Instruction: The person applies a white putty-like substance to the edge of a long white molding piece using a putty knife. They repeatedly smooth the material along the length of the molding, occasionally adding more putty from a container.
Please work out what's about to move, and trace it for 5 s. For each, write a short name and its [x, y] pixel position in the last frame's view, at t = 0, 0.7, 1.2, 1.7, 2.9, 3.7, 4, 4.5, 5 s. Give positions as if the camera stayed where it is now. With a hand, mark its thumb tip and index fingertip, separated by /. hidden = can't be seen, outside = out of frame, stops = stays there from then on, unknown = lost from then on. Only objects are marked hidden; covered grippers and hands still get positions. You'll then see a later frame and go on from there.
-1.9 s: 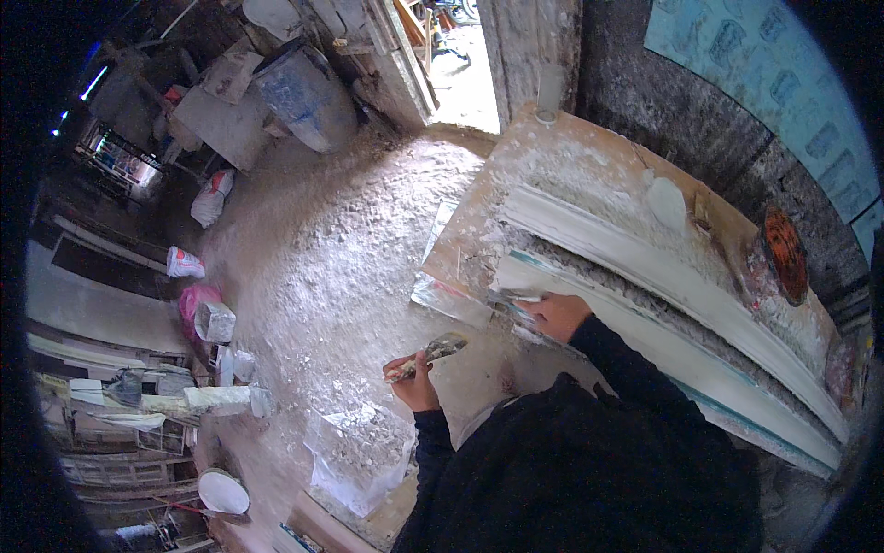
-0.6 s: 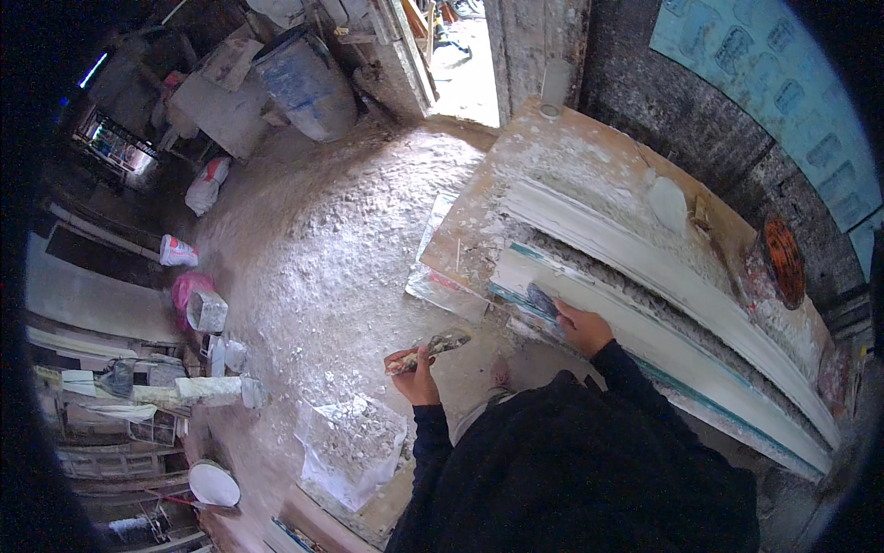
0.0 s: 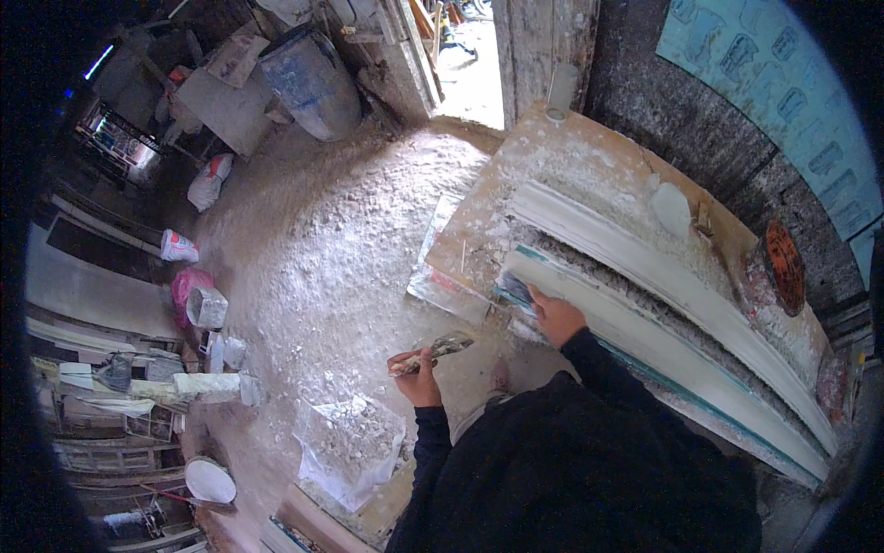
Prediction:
plaster-caked putty knife: [431, 354] [429, 348] [437, 347] [437, 358] [452, 349] [445, 354] [438, 359] [444, 340] [441, 329]
dark-bladed putty knife: [525, 296] [520, 299] [519, 297] [520, 300] [553, 314] [520, 298] [528, 301] [524, 301] [543, 312]
left hand: [425, 350]/[408, 355] [425, 346]/[407, 351] [434, 342]/[416, 345] [434, 353]/[417, 357] [449, 345]/[430, 348] [441, 349]/[422, 353] [434, 355]/[417, 360] [441, 334]/[423, 338] [440, 324]/[422, 325]
right hand: [536, 309]/[529, 287] [534, 312]/[528, 287] [533, 309]/[527, 286] [531, 308]/[526, 286] [565, 324]/[556, 306] [531, 304]/[520, 287] [542, 308]/[529, 291] [539, 309]/[525, 290] [560, 322]/[548, 304]

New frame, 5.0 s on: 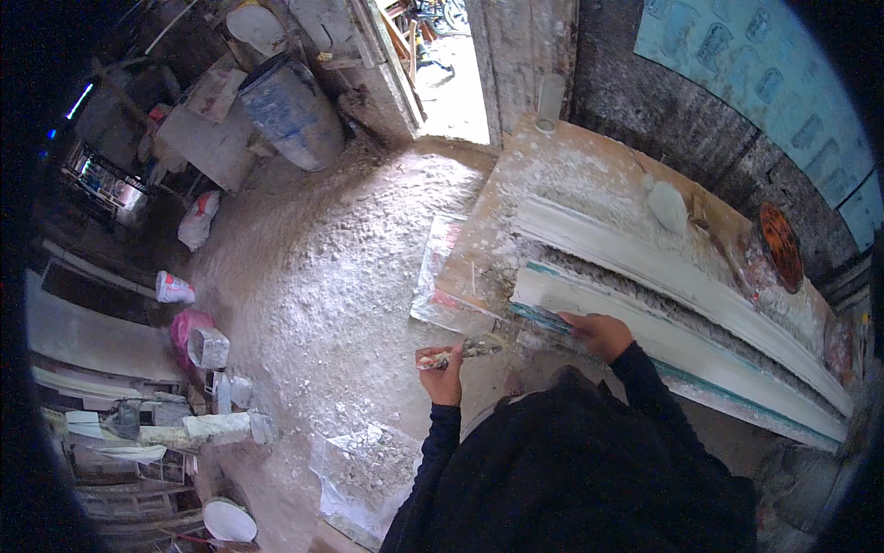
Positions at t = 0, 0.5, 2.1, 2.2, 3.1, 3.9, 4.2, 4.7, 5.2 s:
plaster-caked putty knife: [460, 353] [465, 363] [437, 279] [435, 279] [441, 278] [446, 272] [476, 264] [527, 269] [510, 282]
dark-bladed putty knife: [558, 324] [555, 291] [516, 334] [516, 334] [517, 331] [495, 313] [559, 312] [654, 372] [573, 323]
left hand: [459, 347]/[441, 351] [462, 358]/[442, 362] [441, 276]/[429, 264] [439, 276]/[427, 265] [444, 274]/[431, 262] [448, 265]/[436, 254] [480, 259]/[466, 245] [530, 264]/[514, 253] [509, 281]/[491, 273]
right hand: [576, 332]/[562, 315] [559, 317]/[555, 283] [505, 359]/[524, 330] [504, 359]/[524, 330] [505, 356]/[525, 326] [489, 335]/[510, 307] [547, 337]/[579, 316] [636, 390]/[661, 375] [576, 342]/[579, 330]

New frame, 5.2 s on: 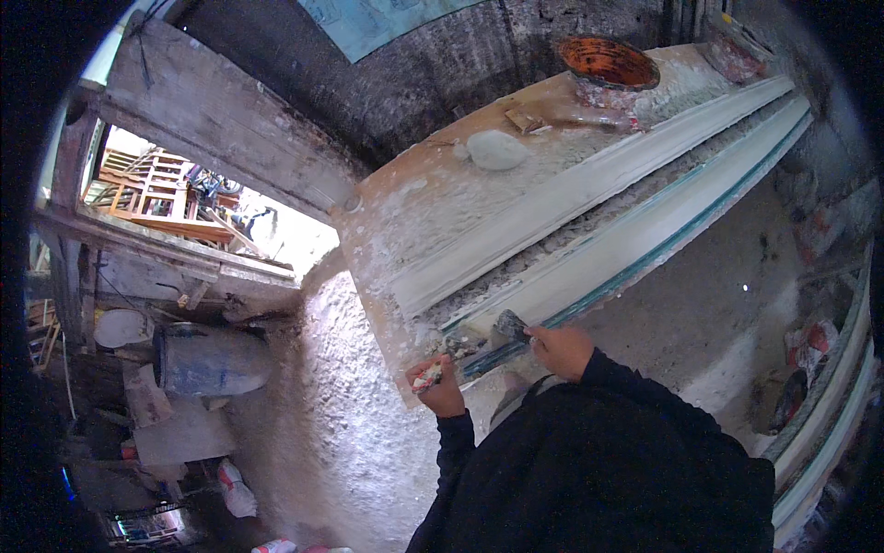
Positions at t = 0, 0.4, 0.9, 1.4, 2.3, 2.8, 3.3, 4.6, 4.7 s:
plaster-caked putty knife: [447, 357] [455, 355] [455, 354] [467, 332] [621, 268] [399, 401] [489, 337] [787, 135] [793, 126]
dark-bladed putty knife: [521, 332] [509, 325] [528, 317] [567, 308] [716, 280] [742, 292] [745, 220] [826, 179] [828, 179]
left hand: [446, 357]/[428, 366] [457, 356]/[439, 363] [458, 354]/[439, 355] [468, 328]/[449, 329] [612, 256]/[595, 263] [394, 381]/[382, 404] [473, 324]/[455, 332] [786, 129]/[785, 126] [794, 126]/[793, 123]
right hand: [537, 345]/[532, 330] [524, 347]/[524, 334] [537, 335]/[540, 320] [579, 336]/[583, 309] [724, 308]/[725, 283] [744, 314]/[746, 294] [754, 245]/[751, 224] [829, 189]/[828, 182] [832, 190]/[831, 184]

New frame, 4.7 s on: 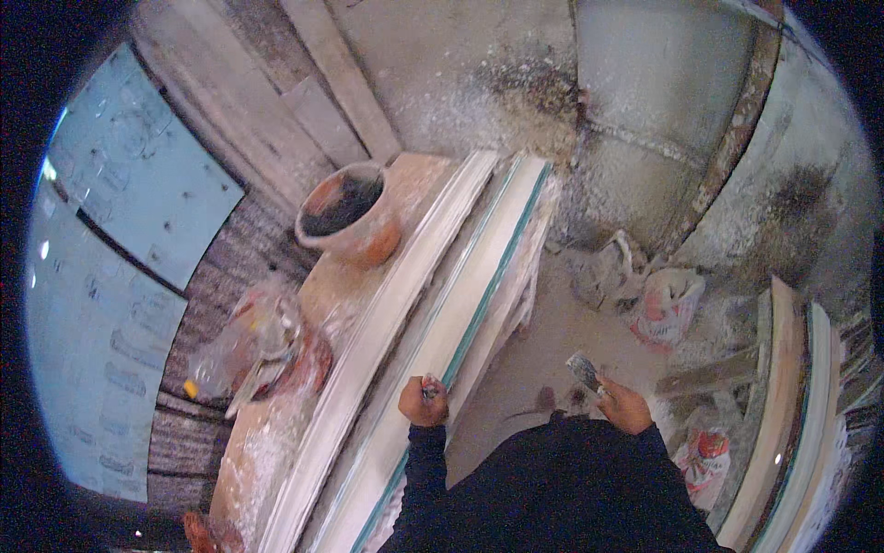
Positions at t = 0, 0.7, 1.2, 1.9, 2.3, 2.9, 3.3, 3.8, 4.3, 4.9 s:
plaster-caked putty knife: [430, 390] [568, 178] [527, 200] [492, 307] [492, 302] [490, 294] [491, 297] [492, 295] [493, 302] [492, 303]
dark-bladed putty knife: [590, 376] [634, 204] [579, 171] [527, 157] [521, 155] [523, 161] [519, 169] [520, 162] [517, 170] [513, 172]
left hand: [439, 378]/[431, 381] [566, 177]/[558, 174] [526, 198]/[521, 204] [491, 316]/[487, 325] [490, 310]/[486, 324] [490, 301]/[486, 312] [490, 303]/[485, 316] [491, 301]/[487, 314] [491, 308]/[487, 321] [491, 310]/[486, 323]
right hand: [600, 403]/[603, 377] [643, 223]/[638, 209] [591, 175]/[579, 167] [535, 150]/[531, 152] [529, 146]/[522, 149] [530, 153]/[523, 156] [528, 158]/[521, 162] [525, 157]/[520, 162] [523, 163]/[516, 169] [522, 164]/[515, 169]

